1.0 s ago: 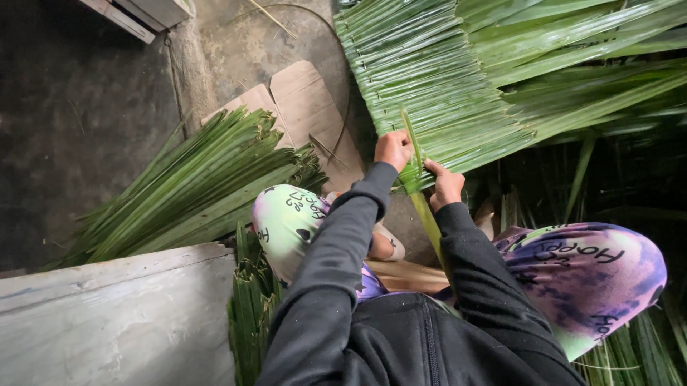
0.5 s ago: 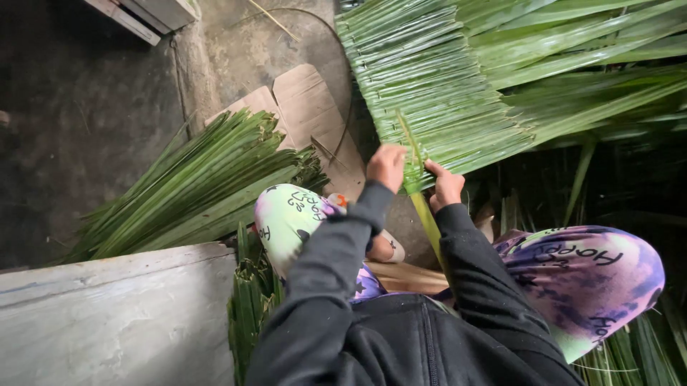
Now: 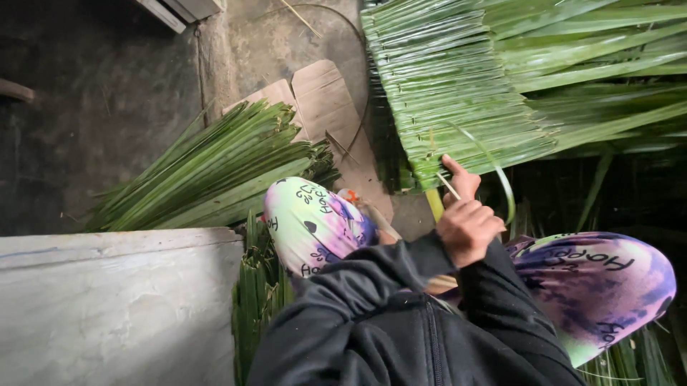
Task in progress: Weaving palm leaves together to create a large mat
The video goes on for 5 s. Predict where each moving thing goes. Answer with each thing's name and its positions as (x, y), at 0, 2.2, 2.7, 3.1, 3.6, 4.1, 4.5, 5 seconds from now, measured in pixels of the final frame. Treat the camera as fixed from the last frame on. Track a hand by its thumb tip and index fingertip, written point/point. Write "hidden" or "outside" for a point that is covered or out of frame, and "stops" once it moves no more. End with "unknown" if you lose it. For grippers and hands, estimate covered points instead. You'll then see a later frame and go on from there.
woven palm leaf mat: (456, 91) (478, 108) (462, 105) (451, 103) (440, 102) (434, 106) (445, 103) (442, 104)
thin stitching strip: (496, 166) hidden hidden hidden hidden (419, 142) stops
dark green palm leaf: hidden hidden (286, 228) (285, 224) (281, 220) (238, 209) (289, 170) (293, 163)
left hand: (509, 219)/(499, 226) (264, 231)/(256, 221) (289, 275)/(291, 271) (315, 250)/(298, 246) (287, 249)/(287, 247) (279, 227)/(259, 229) (288, 193)/(287, 184) (291, 187)/(289, 182)
right hand: (444, 155)/(455, 163) (517, 147)/(505, 149) unknown

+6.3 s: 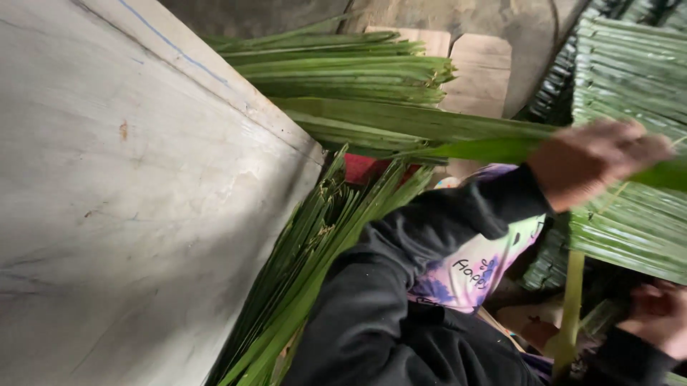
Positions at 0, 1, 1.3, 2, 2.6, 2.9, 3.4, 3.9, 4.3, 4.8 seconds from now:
woven palm leaf mat: (633, 102) (654, 166) stops
dark green palm leaf: (505, 150) (577, 218) (667, 287) outside (450, 119) (383, 63) (500, 115) (613, 250) (607, 246) (553, 222)
long green palm leaf: (419, 120) (537, 127) (555, 168) (628, 276) (608, 207) (588, 215) (612, 265) (491, 198) (485, 195) (500, 213)
left hand: (629, 151)/(668, 140) outside (645, 262)/(685, 281) (625, 261)/(651, 268) unknown
right hand: (678, 297)/(678, 291) (654, 253)/(674, 258) (641, 272)/(651, 269) (615, 272)/(626, 262) outside outside (662, 297)/(655, 299) (604, 271)/(617, 268) (599, 260)/(608, 259) (548, 273)/(552, 271)

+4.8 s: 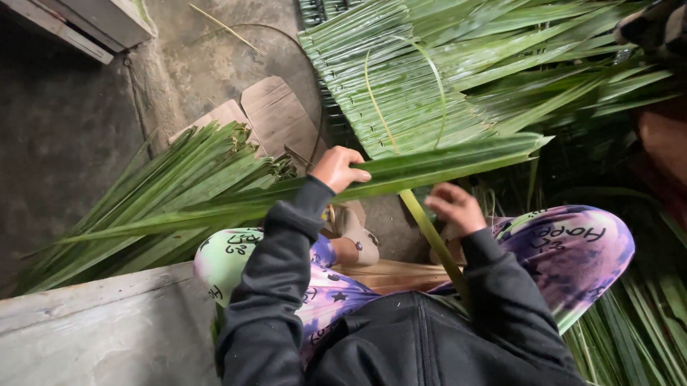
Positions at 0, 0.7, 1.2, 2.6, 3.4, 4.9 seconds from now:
woven palm leaf mat: (397, 80) (415, 57) (412, 63) (417, 67) stops
dark green palm leaf: (386, 169) (389, 163) (400, 170) stops
long green palm leaf: (360, 188) (359, 190) (369, 192) (371, 191) (370, 190) (378, 190)
left hand: (371, 180)/(366, 172) (381, 173)/(375, 170) (393, 177)/(388, 173) (391, 171)/(389, 162) stops
right hand: (427, 201)/(434, 194) (418, 181)/(415, 183) (426, 162)/(432, 169) (431, 158)/(435, 165) (417, 159)/(424, 165) (416, 155)/(434, 166)

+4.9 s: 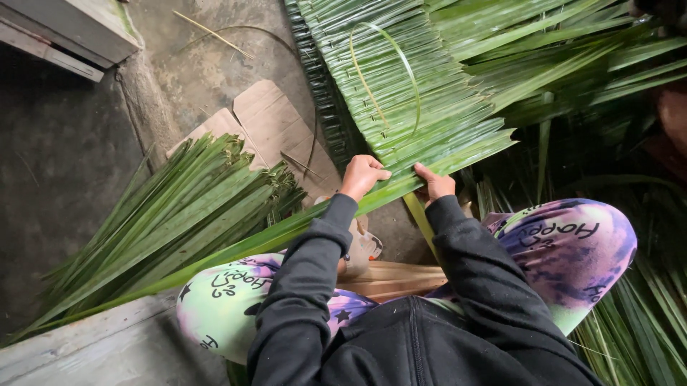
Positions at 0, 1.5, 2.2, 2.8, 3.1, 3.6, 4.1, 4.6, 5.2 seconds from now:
woven palm leaf mat: (403, 75) (401, 83) (404, 86) (406, 88) (411, 82) (385, 76) stops
dark green palm leaf: (395, 175) (397, 175) (420, 161) (424, 160) (429, 159) (434, 159) (438, 148) (459, 149) (448, 159)
long green palm leaf: (376, 196) (384, 192) (392, 194) (392, 193) (395, 201) (352, 201) (428, 171) (539, 119) (529, 142)
left hand: (388, 177)/(382, 172) (388, 180)/(366, 165) (391, 181)/(371, 188) (396, 179)/(377, 189) (402, 168)/(390, 171) (406, 162)/(389, 168) (406, 161)/(392, 166) (404, 166)/(387, 169) (403, 163)/(392, 166)
right hand: (412, 159)/(431, 169) (403, 168)/(420, 173) (409, 165)/(423, 173) (407, 166)/(423, 174) (406, 160)/(424, 169) (404, 171)/(421, 187) (442, 176)/(450, 148) (442, 145)/(460, 154) (444, 140)/(467, 157)

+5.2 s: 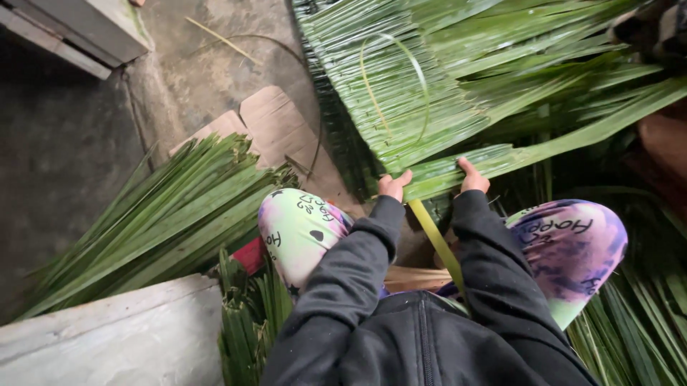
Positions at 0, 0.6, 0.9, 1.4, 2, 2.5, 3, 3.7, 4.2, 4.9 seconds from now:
long green palm leaf: (537, 152) (526, 172) (525, 168) (528, 160) (523, 164) (523, 168) (525, 167) (532, 165) (524, 169) (523, 170)
left hand: (412, 170)/(400, 172) (399, 172)/(403, 177) (395, 172)/(397, 177) (405, 159)/(393, 152) (390, 182)/(391, 191) (390, 181)/(392, 186) (384, 178)/(388, 184) (388, 173)/(389, 178) (381, 173)/(380, 180) (396, 185)/(398, 199)
right hand: (453, 148)/(473, 166) (468, 161)/(482, 178) (466, 159)/(478, 174) (457, 159)/(470, 173) (460, 161)/(472, 174) (461, 158)/(474, 175) (462, 156)/(474, 173) (465, 155)/(480, 173) (461, 160)/(474, 177) (462, 164)/(471, 177)

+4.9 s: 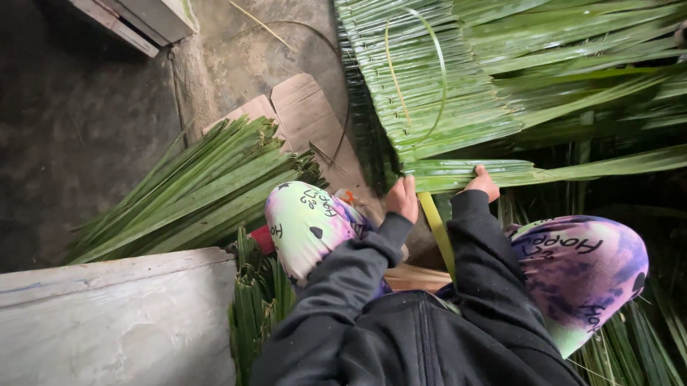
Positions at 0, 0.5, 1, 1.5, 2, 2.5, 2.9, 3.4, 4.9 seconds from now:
left hand: (413, 178)/(414, 192) (407, 173)/(412, 181) (417, 166)/(400, 155) (411, 147)/(409, 144) (408, 175)/(409, 183) (405, 171)/(406, 181) (406, 168)/(407, 178) (418, 174)/(416, 166) (405, 171)/(397, 157)
right hand: (483, 163)/(492, 177) (480, 160)/(490, 175) (481, 164)/(493, 178) (483, 156)/(496, 174) (481, 161)/(491, 176) (481, 150)/(497, 168) stops

